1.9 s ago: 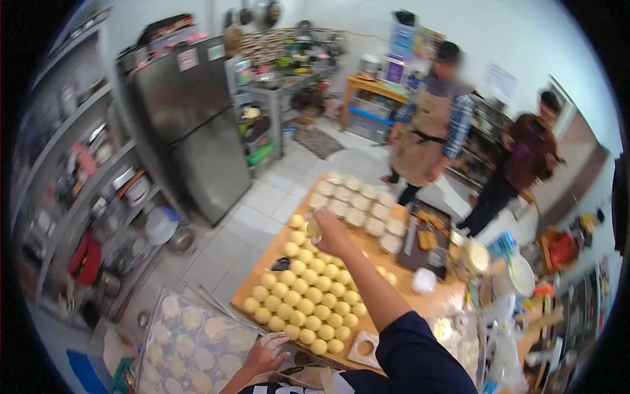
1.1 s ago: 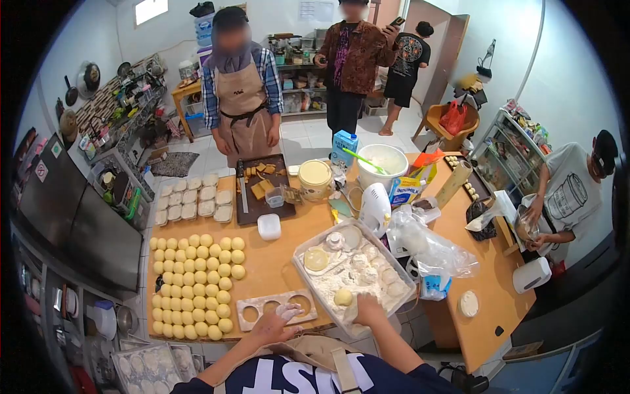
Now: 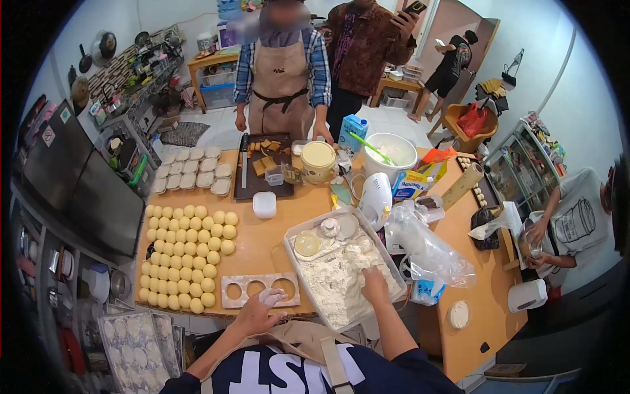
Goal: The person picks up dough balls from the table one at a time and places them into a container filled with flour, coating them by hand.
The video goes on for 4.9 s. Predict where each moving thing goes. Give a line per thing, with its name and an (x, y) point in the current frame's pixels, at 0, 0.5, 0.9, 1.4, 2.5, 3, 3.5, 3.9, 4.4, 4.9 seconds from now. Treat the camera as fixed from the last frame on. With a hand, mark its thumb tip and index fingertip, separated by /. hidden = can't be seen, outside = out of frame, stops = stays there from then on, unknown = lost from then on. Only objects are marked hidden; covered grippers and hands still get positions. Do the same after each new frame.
yellow dough ball: (150, 211) (150, 211) (150, 211) (148, 216) (192, 227) (319, 283) (329, 285) hidden hidden hidden
left hand: (285, 315)/(285, 297) (227, 310)/(225, 293) (163, 316)/(158, 304) (154, 328)/(149, 320) (161, 312)/(154, 299) (220, 303)/(221, 286) (281, 317)/(282, 299) (292, 323)/(292, 303) (297, 319)/(298, 300) (240, 313)/(240, 295)
right hand: (367, 286)/(363, 273) (325, 257)/(327, 238) (163, 236)/(155, 226) (150, 219)/(143, 211) (191, 235)/(187, 218) (319, 292)/(323, 270) (330, 295)/(327, 281) (339, 301)/(331, 293) (377, 300)/(372, 289) (371, 289)/(368, 277)

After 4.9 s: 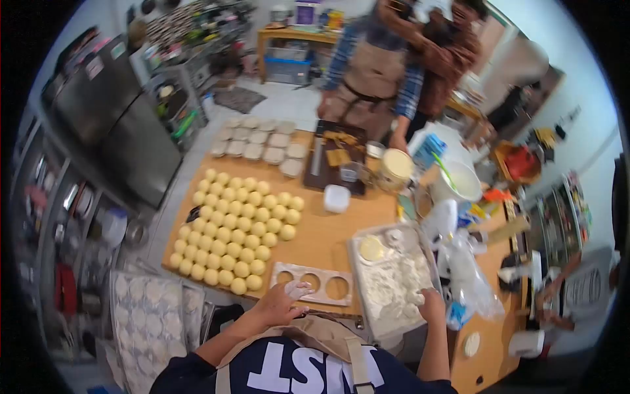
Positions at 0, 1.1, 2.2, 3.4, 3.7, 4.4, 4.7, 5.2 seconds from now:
yellow dough ball: (176, 260) (172, 263) (263, 224) (372, 286) hidden hidden hidden hidden
left hand: (305, 309)/(310, 291) (183, 318)/(177, 309) (223, 309)/(222, 294) (337, 331)/(343, 317) (334, 331)/(339, 316) (344, 328)/(351, 313) (337, 326)/(343, 310) (280, 313)/(282, 296)
right hand: (420, 305)/(420, 293) (173, 266)/(168, 261) (264, 230)/(261, 214) (374, 298)/(369, 285) (392, 277)/(393, 263) (406, 322)/(409, 315) (410, 308)/(413, 301) (389, 274)/(397, 259)

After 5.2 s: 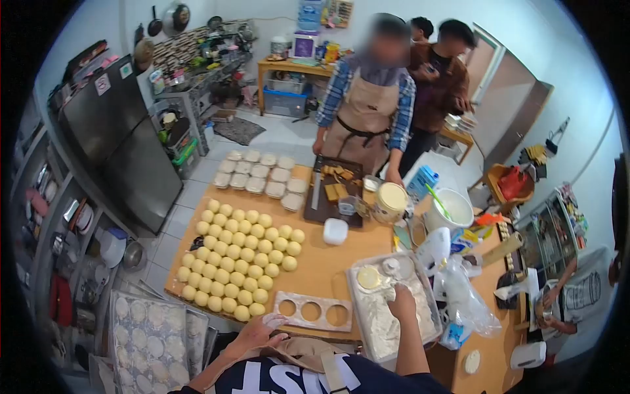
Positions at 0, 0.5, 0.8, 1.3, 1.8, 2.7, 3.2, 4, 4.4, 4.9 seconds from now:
yellow dough ball: (183, 274) (183, 274) (183, 274) (175, 273) (237, 294) (380, 315) (384, 314) (391, 313) (395, 312) hidden
left hand: (285, 338)/(286, 322) (225, 326)/(223, 312) (200, 335)/(196, 323) (191, 338)/(185, 327) (199, 336)/(195, 324) (325, 341)/(332, 327) (354, 348)/(359, 335) (338, 345)/(342, 331) (308, 336)/(312, 321) (236, 322)/(237, 308)
right hand: (387, 300)/(394, 286) (251, 279)/(252, 266) (190, 271)/(184, 262) (182, 280)/(176, 273) (168, 269)/(156, 259) (382, 337)/(392, 320) (382, 324)/(381, 309) (398, 320)/(397, 307) (391, 326)/(391, 320) (338, 267)/(338, 247)

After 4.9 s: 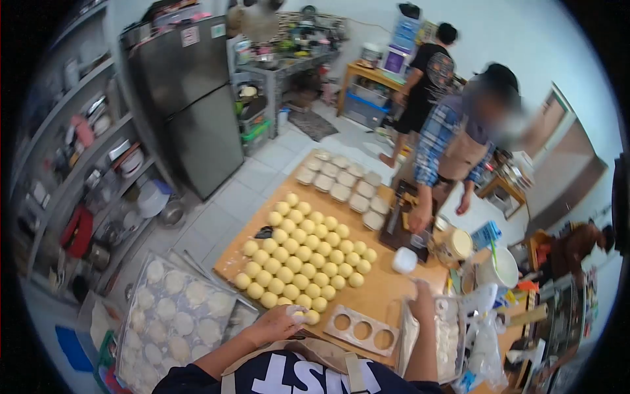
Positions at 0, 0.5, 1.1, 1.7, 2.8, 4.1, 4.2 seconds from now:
yellow dough ball: (250, 247) (250, 247) (239, 234) (391, 307) (419, 361) (427, 361) (431, 361)
left hand: (302, 330)/(305, 315) (232, 334)/(227, 314) (231, 329)/(230, 309) (304, 333)/(315, 317) (374, 369)/(386, 357) stops
right hand: (409, 298)/(415, 280) (250, 257)/(242, 245) (244, 242)/(236, 231) (388, 312)/(394, 298) (421, 365)/(418, 357) (426, 370)/(426, 362) (429, 369)/(430, 360)

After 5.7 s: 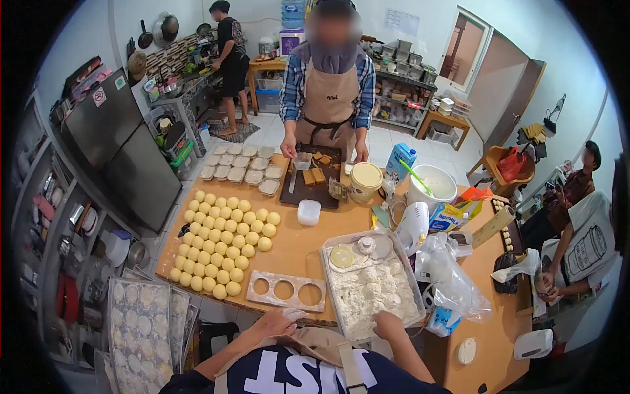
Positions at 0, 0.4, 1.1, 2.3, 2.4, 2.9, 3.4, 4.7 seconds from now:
yellow dough ball: (189, 216) (189, 216) (189, 216) (189, 216) (189, 216) (188, 216) (188, 218) (336, 277)
left hand: (293, 326)/(303, 314) (294, 325)/(306, 313) (285, 325)/(295, 314) (164, 311)/(163, 299) (161, 315)/(159, 303) (159, 321)/(156, 309) (169, 330)/(168, 317) (235, 316)/(237, 301)
right hand: (377, 328)/(376, 320) (373, 326)/(372, 319) (370, 326)/(371, 316) (188, 224)/(181, 215) (188, 221)/(182, 214) (189, 221)/(185, 214) (193, 222)/(185, 215) (334, 287)/(338, 267)

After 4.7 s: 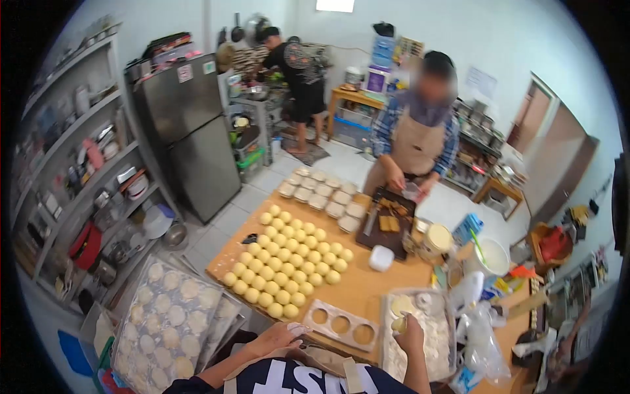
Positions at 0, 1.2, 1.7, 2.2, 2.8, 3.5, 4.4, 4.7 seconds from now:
yellow dough ball: (399, 324) (399, 356) hidden hidden hidden hidden hidden hidden
left hand: (300, 341)/(309, 329) (342, 371)/(350, 358) (343, 374)/(350, 361) (316, 384)/(318, 371) (297, 381)/(298, 366) (123, 288)/(115, 278) (217, 321)/(226, 328) (224, 333)/(231, 338)
right hand: (394, 333)/(404, 316) (402, 361)/(398, 356) (401, 375)/(399, 364) (406, 378)/(404, 368) (414, 362)/(408, 349) (352, 315)/(352, 302) (280, 237)/(278, 228) (270, 225)/(262, 214)

